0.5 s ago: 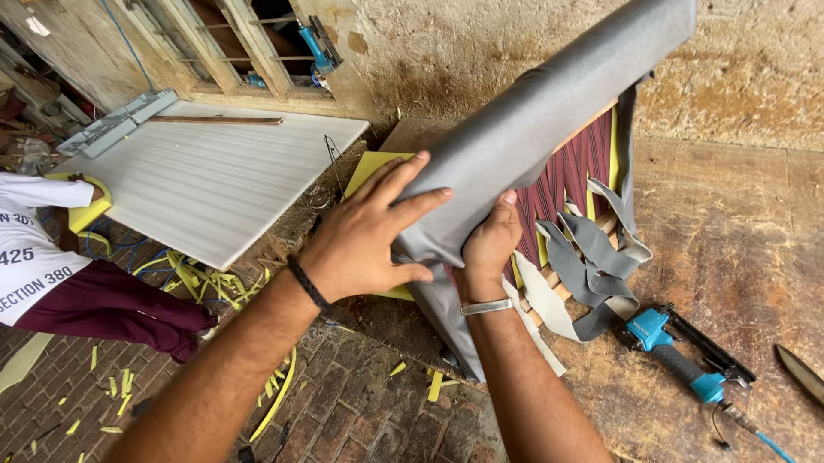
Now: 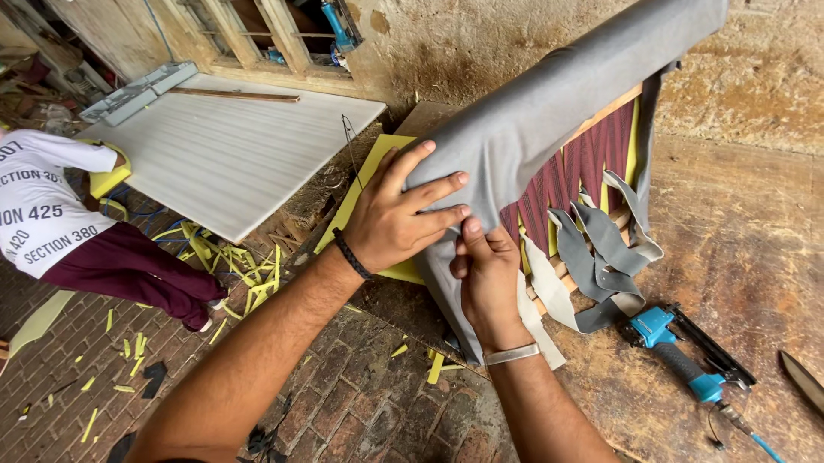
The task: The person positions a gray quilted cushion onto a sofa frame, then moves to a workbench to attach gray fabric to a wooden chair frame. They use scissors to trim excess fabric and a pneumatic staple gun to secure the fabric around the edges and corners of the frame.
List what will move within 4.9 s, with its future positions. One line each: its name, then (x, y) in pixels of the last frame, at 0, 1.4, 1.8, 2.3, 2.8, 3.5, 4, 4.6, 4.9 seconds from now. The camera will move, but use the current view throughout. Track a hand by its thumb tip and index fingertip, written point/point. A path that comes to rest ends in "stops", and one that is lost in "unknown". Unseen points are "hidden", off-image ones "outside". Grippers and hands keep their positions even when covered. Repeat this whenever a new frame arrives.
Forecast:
gray upholstered wooden seat frame: (554, 186) (599, 196) (590, 196) (589, 198) (574, 191) (619, 196) (591, 195) (609, 185) (603, 190)
blue pneumatic staple gun: (685, 351) (647, 342) (521, 325) (499, 321) (649, 346) (712, 394) (712, 394) (690, 373) (684, 311)
left hand: (452, 225)/(460, 216) (462, 220)/(431, 146) (460, 222)/(423, 149) (455, 220)/(428, 148) (446, 247)/(417, 144) (543, 234)/(542, 131) (559, 187)/(602, 101) (532, 181)/(578, 87) (530, 186)/(575, 92)
right hand: (478, 218)/(464, 230) (629, 348)/(644, 339) (514, 305)/(487, 295) (499, 292)/(472, 287) (625, 361)/(652, 338) (630, 215)/(599, 185) (556, 207)/(536, 226) (645, 386)/(668, 360) (624, 294)/(610, 297)

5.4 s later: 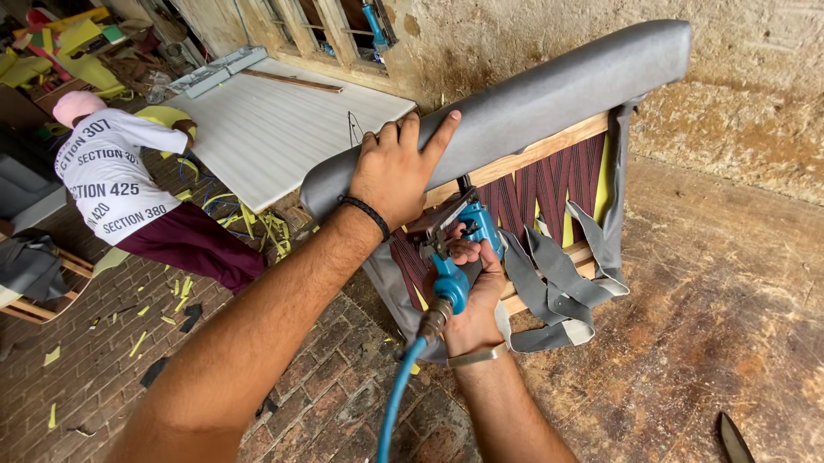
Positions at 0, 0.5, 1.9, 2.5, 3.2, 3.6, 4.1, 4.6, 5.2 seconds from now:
gray upholstered wooden seat frame: (496, 193) (510, 183) (484, 190) (509, 228) (484, 271) (485, 259) (500, 268) stops
blue pneumatic staple gun: (457, 247) (431, 260) (541, 216) (651, 364) (658, 378) (663, 387) stops
left hand: (422, 183)/(453, 108) (380, 216)/(386, 115) (451, 192)/(420, 117) (376, 293)/(324, 222) (305, 272)/(314, 214) (370, 279)/(354, 252) (420, 254)/(422, 231) (432, 242)/(433, 234) (436, 238)/(437, 234)
right hand: (483, 239)/(464, 225) (463, 253)/(437, 238) (561, 219)/(540, 200) (619, 370)/(627, 354) (687, 395)/(721, 354) (536, 386)/(603, 386) (460, 281)/(483, 253) (441, 263)/(450, 235) (464, 247)/(470, 238)

